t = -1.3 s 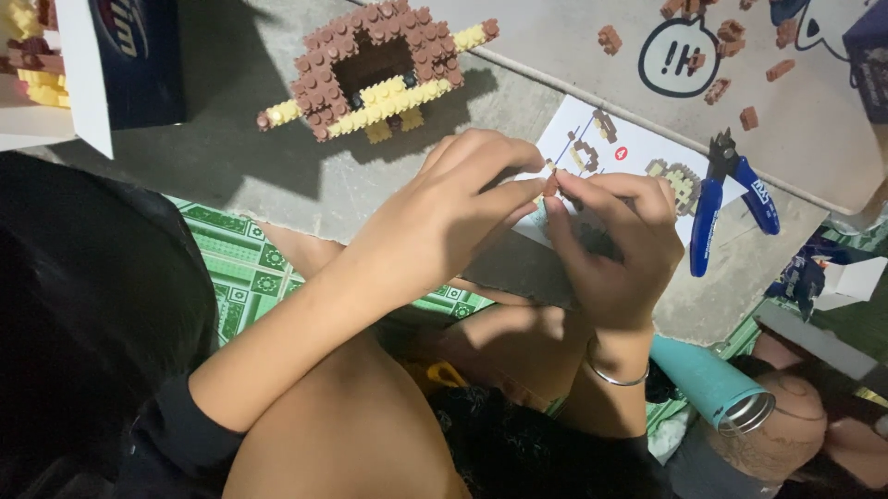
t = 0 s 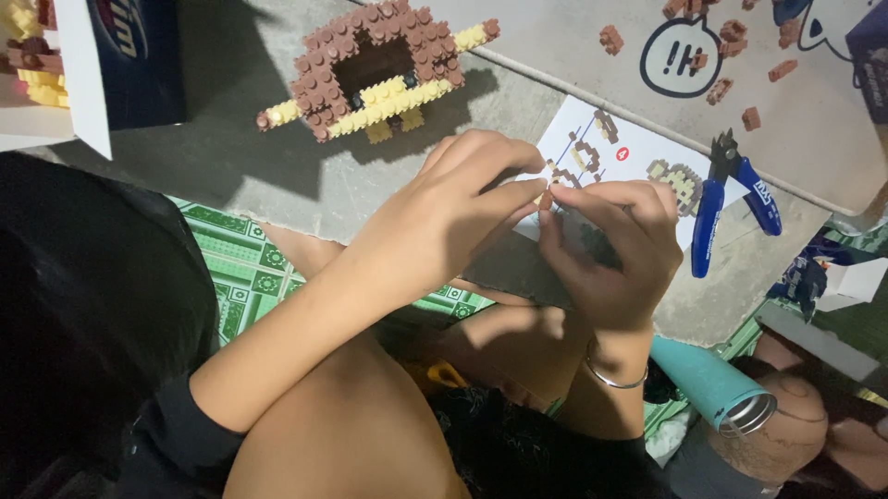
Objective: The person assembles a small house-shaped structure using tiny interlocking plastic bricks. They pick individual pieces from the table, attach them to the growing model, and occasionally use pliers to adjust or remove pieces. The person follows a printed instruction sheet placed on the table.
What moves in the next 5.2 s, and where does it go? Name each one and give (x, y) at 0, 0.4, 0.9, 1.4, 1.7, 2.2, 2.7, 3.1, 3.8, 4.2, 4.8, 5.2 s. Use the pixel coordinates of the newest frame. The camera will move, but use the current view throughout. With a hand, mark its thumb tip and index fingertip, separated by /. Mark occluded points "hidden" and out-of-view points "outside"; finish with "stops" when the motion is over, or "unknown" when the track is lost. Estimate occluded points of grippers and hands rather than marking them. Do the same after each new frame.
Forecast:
small brown brick: (610, 39) (610, 39) (610, 39) (612, 37) (632, 170) (599, 210) (552, 208) (551, 209) (550, 209) (544, 206) hidden hidden
small brown brick: (751, 118) (751, 118) (751, 118) (751, 118) (751, 118) (751, 118) (751, 118) (751, 118) (751, 118) (751, 118) (752, 129) (583, 200)
printed instruction sheet: (617, 173) (617, 173) (617, 173) (617, 173) (617, 173) (617, 173) (617, 173) (617, 173) (617, 173) (617, 173) (599, 198) (599, 195)
left hand: (529, 219)/(540, 195) (529, 219)/(541, 195) (517, 230)/(540, 200) (517, 223)/(548, 191) (520, 208)/(529, 193) (528, 212)/(531, 197) (527, 216)/(526, 208) (527, 216)/(526, 207) (525, 218)/(526, 207) (525, 213)/(527, 202) (521, 233)/(536, 181) (510, 227)/(540, 195)
right hand: (543, 212)/(557, 191) (545, 210)/(558, 190) (545, 212)/(551, 196) (610, 54)/(627, 29) (625, 179)/(657, 137) (599, 228)/(612, 195) (553, 221)/(565, 199) (552, 221)/(563, 199) (555, 217)/(562, 198) (601, 202)/(615, 205) (737, 136)/(755, 124) (582, 207)/(590, 201)

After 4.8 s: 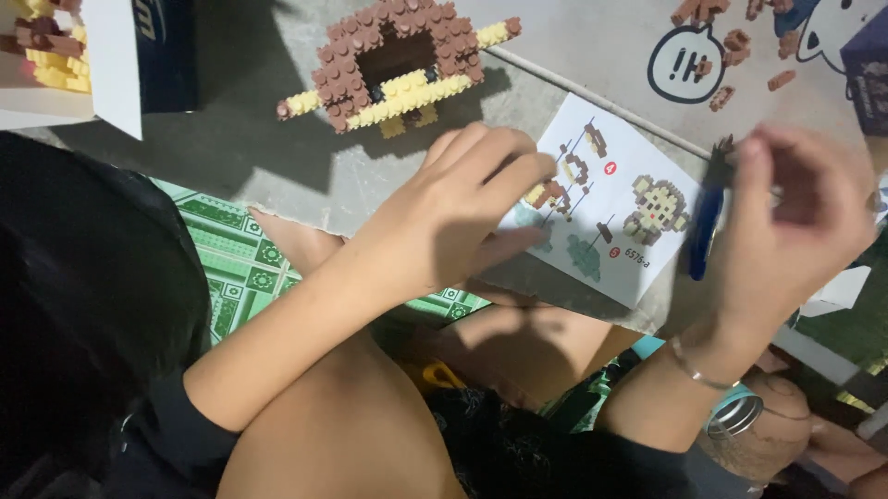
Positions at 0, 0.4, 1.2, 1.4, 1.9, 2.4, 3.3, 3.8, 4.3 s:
small yellow and brown brick assembly: (542, 194) (550, 199) (543, 211) (544, 211) (543, 210) (542, 209) (544, 209) (535, 214) (535, 216)
small brown brick: (756, 133) (592, 199) (554, 208) (555, 208) (553, 206) (555, 205) hidden hidden hidden
small brown brick: (721, 98) (721, 98) (721, 98) (721, 98) (721, 98) (721, 98) (721, 98) (729, 102) (645, 184)
left hand: (528, 231)/(546, 179) (517, 225)/(549, 194) (530, 225)/(551, 203) (529, 223)/(548, 201) (526, 223)/(547, 202) (526, 224)/(547, 205) (527, 230)/(542, 204) stops
right hand: (735, 142)/(753, 130) (585, 208)/(594, 202) (560, 228)/(568, 211) (559, 228)/(565, 204) (556, 220)/(559, 201) (554, 220)/(559, 211) (695, 138)/(736, 98) (726, 108)/(752, 87) (646, 186)/(672, 169)

